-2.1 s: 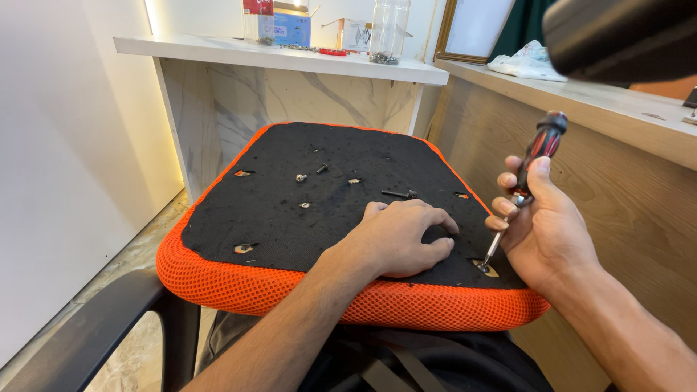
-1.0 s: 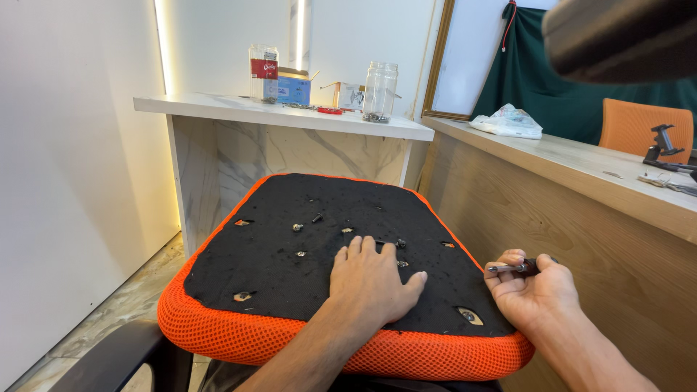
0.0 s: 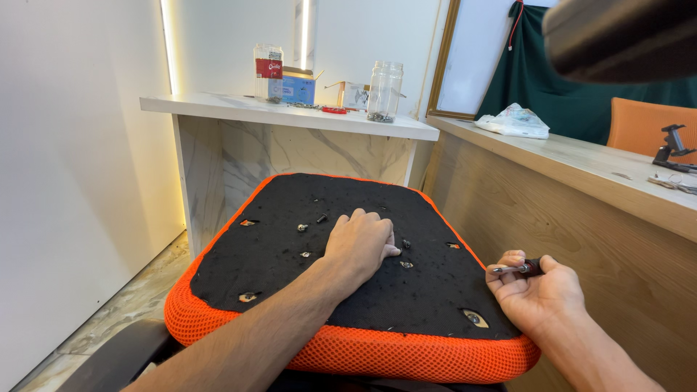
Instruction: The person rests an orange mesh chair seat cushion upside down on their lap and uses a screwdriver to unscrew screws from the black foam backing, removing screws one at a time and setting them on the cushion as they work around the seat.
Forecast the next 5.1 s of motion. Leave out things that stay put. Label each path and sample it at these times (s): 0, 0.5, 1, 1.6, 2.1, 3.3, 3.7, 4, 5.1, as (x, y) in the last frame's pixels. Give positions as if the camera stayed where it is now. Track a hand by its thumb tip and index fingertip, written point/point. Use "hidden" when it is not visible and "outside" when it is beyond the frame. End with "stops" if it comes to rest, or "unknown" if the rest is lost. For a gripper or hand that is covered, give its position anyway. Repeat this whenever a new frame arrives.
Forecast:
red and black screwdriver: (526, 268) (527, 268) (523, 267) (523, 267) (522, 268) (523, 268) (523, 268) (504, 247) (335, 150)
orange mesh seat cushion with black backing: (343, 261) (343, 261) (343, 261) (343, 261) (343, 261) (343, 261) (343, 261) (343, 261) (359, 247)
long black screw: (397, 236) (400, 227) (392, 235) (375, 236) (269, 216) (246, 210) (249, 210) (249, 207) (271, 212)
left hand: (397, 252)/(384, 250) (397, 225)/(390, 225) (398, 223)/(394, 227) (380, 222)/(382, 221) (268, 204)/(269, 204) (249, 205)/(249, 197) (253, 209)/(254, 200) (251, 212)/(255, 197) (276, 219)/(275, 217)
right hand: (546, 261)/(523, 258) (548, 261)/(524, 257) (546, 260)/(522, 258) (544, 257)/(519, 257) (543, 257)/(519, 256) (543, 256)/(518, 255) (543, 255)/(519, 255) (518, 232)/(497, 230) (327, 151)/(340, 144)

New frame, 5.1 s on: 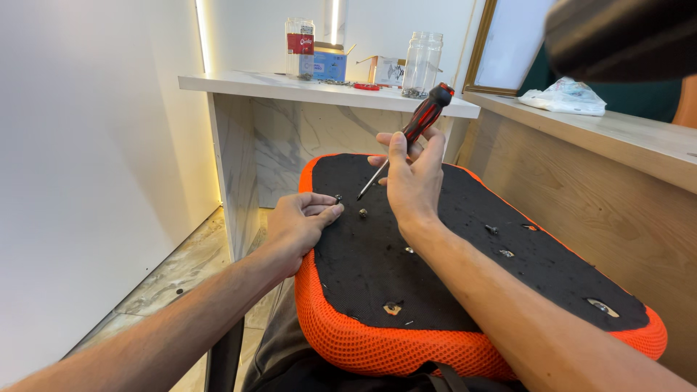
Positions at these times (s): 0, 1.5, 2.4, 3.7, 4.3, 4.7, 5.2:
red and black screwdriver: (407, 138) (399, 150) (398, 152) (335, 122) (339, 124) (341, 127) (348, 125)
right hand: (400, 139)/(411, 131) (388, 151)/(393, 136) (384, 152)/(391, 140) (317, 97)/(317, 41) (327, 100)/(334, 49) (327, 111)/(334, 49) (342, 100)/(352, 50)

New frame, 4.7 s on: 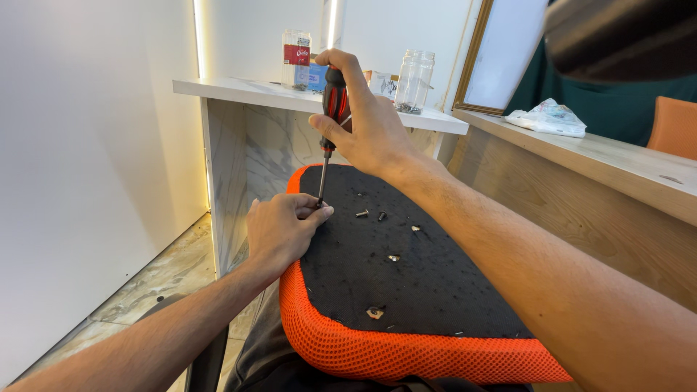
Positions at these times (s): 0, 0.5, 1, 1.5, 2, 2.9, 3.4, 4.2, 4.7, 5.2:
red and black screwdriver: (329, 137) (336, 135) (331, 134) (321, 133) (327, 131) (326, 131) (320, 129) (316, 130) (312, 129) (303, 124)
orange mesh seat cushion with black backing: (425, 252) (425, 252) (425, 252) (425, 252) (428, 253) (414, 255) (403, 251) stops
long black screw: (318, 210) (316, 210) (317, 210) (318, 209) (319, 213) (308, 208) (301, 204) stops
left hand: (327, 212)/(320, 211) (328, 211)/(319, 210) (328, 211)/(319, 212) (327, 208)/(319, 210) (326, 241)/(283, 227) (322, 263)/(318, 272) (301, 257)/(294, 266) (309, 205)/(300, 202) stops
right hand: (315, 121)/(323, 61) (331, 111)/(340, 63) (328, 113)/(331, 58) (310, 121)/(318, 59) (314, 118)/(325, 53) (317, 123)/(334, 52) (315, 118)/(325, 50) (303, 111)/(322, 52) (303, 116)/(312, 47) (291, 126)/(294, 57)

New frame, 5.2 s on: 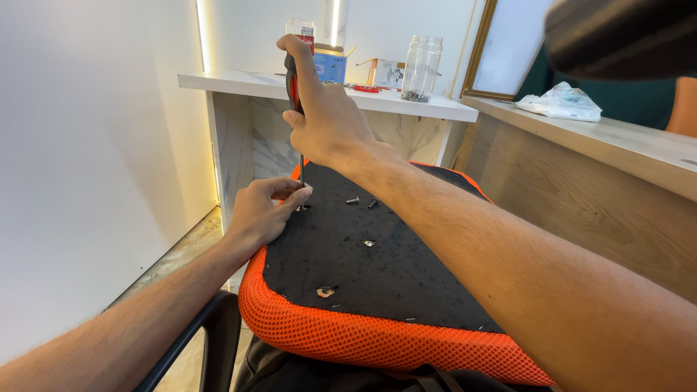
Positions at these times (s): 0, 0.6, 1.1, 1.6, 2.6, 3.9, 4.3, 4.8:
red and black screwdriver: (297, 115) (310, 122) (303, 122) (316, 124) (306, 114) (318, 120) (320, 120) (326, 124)
right hand: (286, 118)/(284, 47) (297, 102)/(314, 43) (289, 110)/(289, 40) (307, 112)/(325, 52) (296, 116)/(305, 44) (302, 109)/(321, 39) (306, 107)/(328, 41) (324, 107)/(345, 49)

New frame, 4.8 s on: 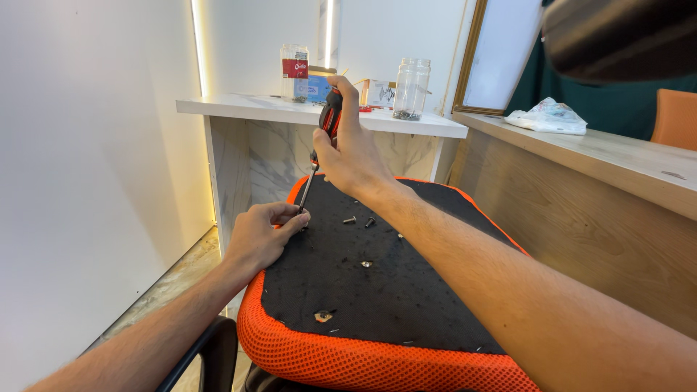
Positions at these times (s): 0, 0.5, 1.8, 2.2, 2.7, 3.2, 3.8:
right hand: (317, 133)/(336, 79) (312, 139)/(321, 81) (302, 134)/(313, 80) (308, 135)/(319, 79) (301, 138)/(314, 85) (304, 137)/(312, 78) (308, 139)/(325, 90)

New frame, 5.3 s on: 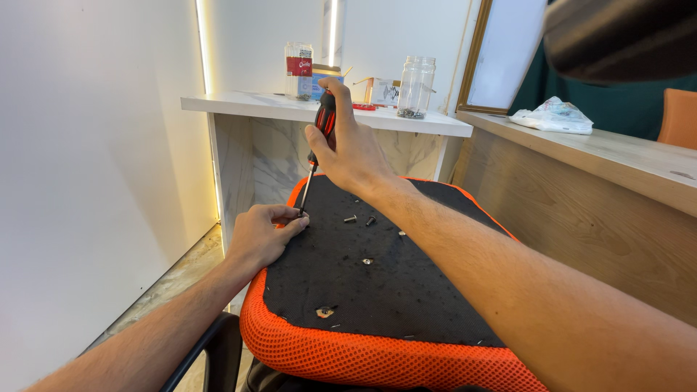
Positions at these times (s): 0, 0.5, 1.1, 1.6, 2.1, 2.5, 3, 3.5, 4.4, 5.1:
right hand: (311, 131)/(326, 82) (304, 132)/(319, 77) (306, 134)/(315, 79) (305, 138)/(319, 89) (309, 135)/(319, 77) (306, 136)/(316, 80) (302, 145)/(312, 90) (312, 139)/(326, 83) (300, 142)/(315, 91) (300, 138)/(314, 87)

